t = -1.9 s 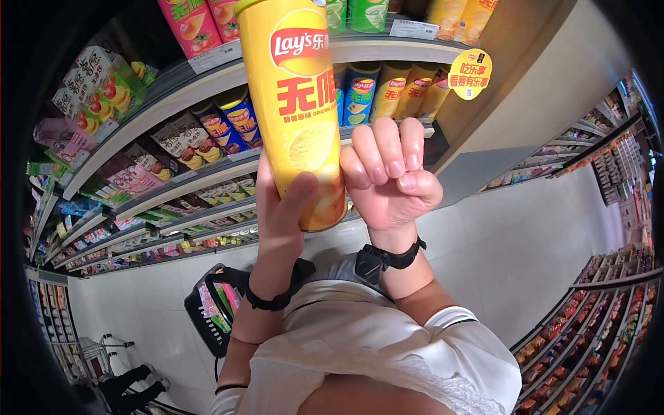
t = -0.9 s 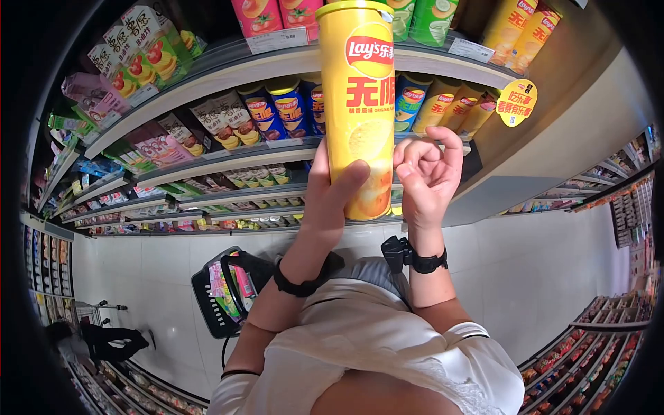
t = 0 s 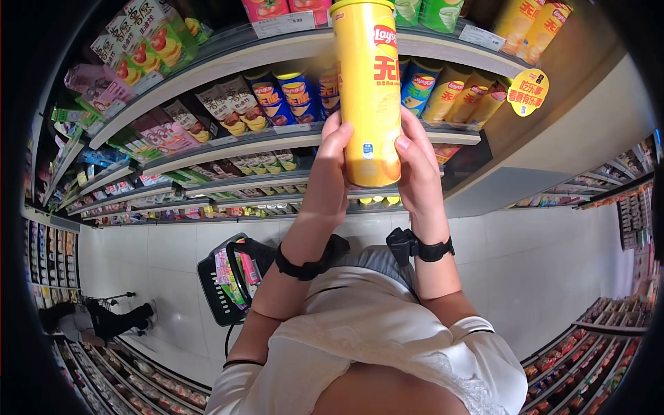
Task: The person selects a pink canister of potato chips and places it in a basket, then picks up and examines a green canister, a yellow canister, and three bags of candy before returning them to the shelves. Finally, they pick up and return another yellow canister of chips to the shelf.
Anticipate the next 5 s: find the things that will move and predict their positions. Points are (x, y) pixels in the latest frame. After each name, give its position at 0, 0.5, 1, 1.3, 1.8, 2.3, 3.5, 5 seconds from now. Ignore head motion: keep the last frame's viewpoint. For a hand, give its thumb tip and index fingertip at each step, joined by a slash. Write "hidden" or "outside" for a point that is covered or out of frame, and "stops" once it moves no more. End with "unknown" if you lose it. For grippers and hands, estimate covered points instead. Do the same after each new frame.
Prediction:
yellow Lay's chip canister: (369, 91) (417, 106) (410, 124) (405, 126) (379, 133) (360, 167) (267, 198) (221, 298)
left hand: (343, 118)/(358, 106) (367, 143)/(374, 133) (362, 139)/(368, 137) (360, 143)/(363, 138) (391, 162)/(338, 106) (343, 192)/(379, 148) (291, 212)/(264, 179) (243, 245)/(224, 246)
right hand: (396, 137)/(390, 102) (450, 115)/(396, 102) (436, 123)/(392, 108) (431, 124)/(386, 110) (407, 134)/(367, 118) (388, 132)/(348, 127) (304, 203)/(295, 180) (327, 152)/(321, 135)

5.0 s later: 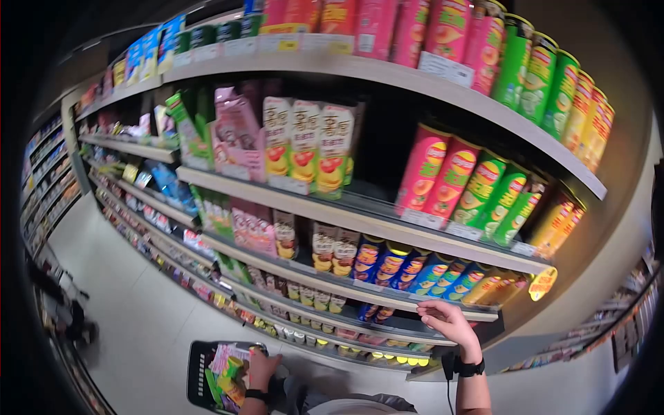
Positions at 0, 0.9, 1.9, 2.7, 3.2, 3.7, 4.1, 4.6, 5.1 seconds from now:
yellow Lay's chip canister: (232, 389) (174, 387) stops
black shopping basket: (226, 378) (190, 361) (172, 350) (186, 355) (206, 368) (195, 364) (178, 358) (152, 339) (135, 316)
left hand: (279, 357)/(255, 349) (213, 352)/(205, 353) (205, 375)/(204, 375) (201, 358)/(195, 359) (216, 367)/(209, 367) (211, 364)/(204, 366) (197, 358)/(191, 359) (164, 340)/(161, 343) (139, 317)/(136, 318)
right hand: (423, 319)/(420, 307) (301, 320)/(298, 312) (282, 336)/(283, 329) (330, 363)/(334, 357) (370, 380)/(370, 381) (401, 411)/outside (337, 382)/(341, 386) (262, 355)/(268, 359) (227, 332)/(234, 337)

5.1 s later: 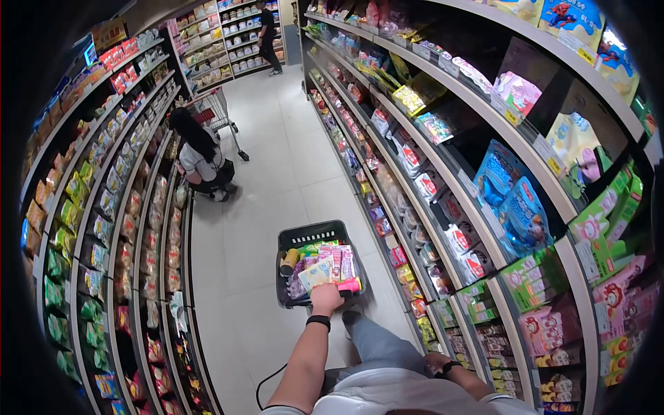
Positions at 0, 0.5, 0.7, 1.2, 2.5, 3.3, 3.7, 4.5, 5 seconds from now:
black shopping basket: (319, 264) (321, 207) (321, 189) (315, 147) (315, 121) (311, 129) (309, 135) (307, 127) (307, 127)
pink and blue paper crane candy bag: (434, 128) (434, 128) (434, 128) (434, 128) (428, 104) (386, 115) (377, 107) (361, 74) (355, 72)
left hand: (340, 297)/(333, 293) (326, 238)/(320, 236) (324, 214)/(319, 213) (320, 165)/(316, 164) (323, 125)/(317, 124) (302, 142)/(300, 144) (310, 151)/(306, 152) (339, 102)/(349, 101) (338, 99)/(346, 98)
right hand: (421, 360)/(420, 363) (401, 286)/(402, 291) (396, 266)/(396, 271) (377, 214)/(376, 217) (446, 113)/(442, 114) (388, 124)/(392, 126) (382, 114)/(386, 117) (370, 91)/(368, 93) (344, 94)/(365, 93)

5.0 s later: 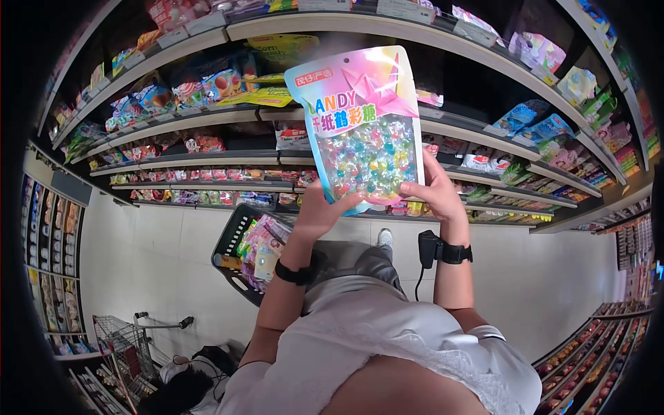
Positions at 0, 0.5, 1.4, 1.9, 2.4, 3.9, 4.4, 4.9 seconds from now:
pink and blue paper crane candy bag: (360, 127) (360, 128) (360, 145) (333, 149) (217, 245) (230, 246) stops
yellow durian candy bag: (357, 81) (357, 81) (357, 81) (357, 81) (357, 81) (356, 126) (352, 134) (352, 137)
left hand: (359, 196)/(353, 180) (292, 178)/(328, 161) (322, 151)/(339, 162) (303, 171)/(314, 176) (214, 249)/(216, 257) (289, 200)/(296, 191) (322, 189)/(324, 173) (321, 192)/(322, 179)
right hand: (401, 187)/(402, 148) (397, 172)/(384, 145) (336, 200)/(338, 206) (322, 207)/(315, 215) (399, 127)/(395, 128) (388, 130)/(378, 123) (379, 183)/(379, 145) (374, 199)/(371, 156)

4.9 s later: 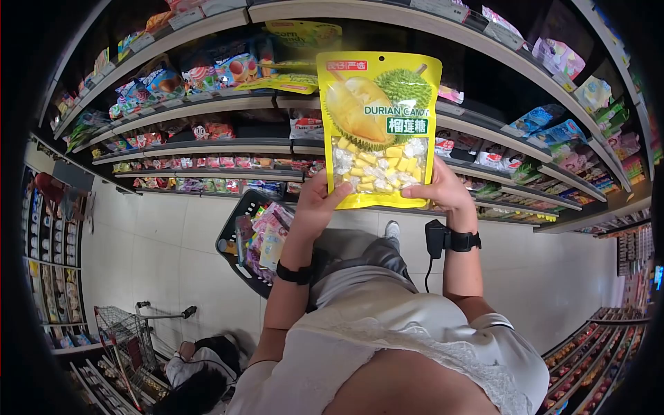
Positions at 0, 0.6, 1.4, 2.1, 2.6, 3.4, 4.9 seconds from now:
black shopping basket: (258, 241) (258, 241) (258, 241) (258, 241) (258, 241) (258, 241) (245, 235)
yellow durian candy bag: (379, 130) (376, 134) (414, 146) (400, 159) (326, 205) (265, 231) (252, 229)
yellow corn candy bag: (280, 84) (280, 84) (280, 84) (280, 84) (280, 84) (280, 84) (298, 53)
left hand: (348, 186)/(349, 172) (348, 184)/(351, 171) (355, 179)/(354, 163) (358, 183)/(361, 181) (296, 187)/(308, 177) (257, 249)/(255, 251) (283, 258)/(281, 263)
right hand: (404, 195)/(400, 151) (400, 193)/(394, 152) (377, 173)/(380, 186) (367, 190)/(374, 208) (356, 190)/(346, 206) (351, 188)/(345, 179) (328, 43)/(341, 37)

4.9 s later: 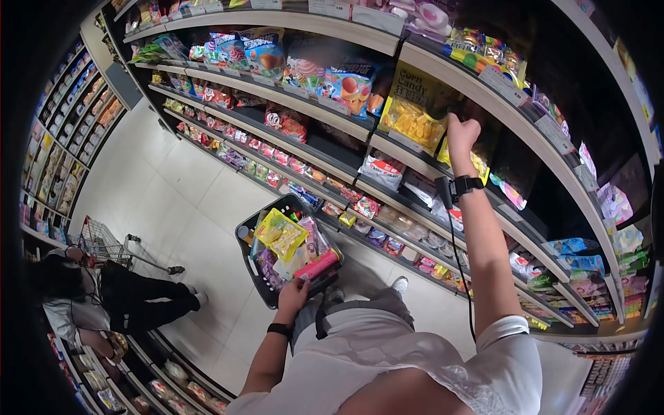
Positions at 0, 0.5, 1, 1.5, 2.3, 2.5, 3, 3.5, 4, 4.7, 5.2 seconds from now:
black shopping basket: (288, 251) (274, 253) (257, 270) (274, 256) (308, 257) stops
yellow corn candy bag: (417, 107) (416, 141) stops
blue Alpenliebe lollipop bag: (349, 89) (346, 91) (330, 73) (307, 236) (413, 265) (433, 264) (439, 267) (432, 266) (417, 272) (422, 247) (422, 247)
left hand: (309, 282)/(303, 285) (304, 284)/(299, 285) (302, 286)/(298, 287) (307, 285)/(302, 286) (384, 250)/(398, 251) (422, 276)/(422, 255) (426, 286)/(426, 256) (423, 272)/(422, 251) (413, 234)/(414, 233) (404, 233)/(401, 231) (397, 269)/(400, 256)
right hand: (447, 112)/(458, 111) (349, 87)/(367, 82) (340, 90)/(348, 79) (333, 242)/(321, 215) (432, 260)/(437, 241) (454, 257)/(455, 243) (469, 253)/(464, 242) (466, 252)/(461, 240) (451, 256)/(436, 249) (425, 292)/(427, 261) (441, 265)/(426, 259)

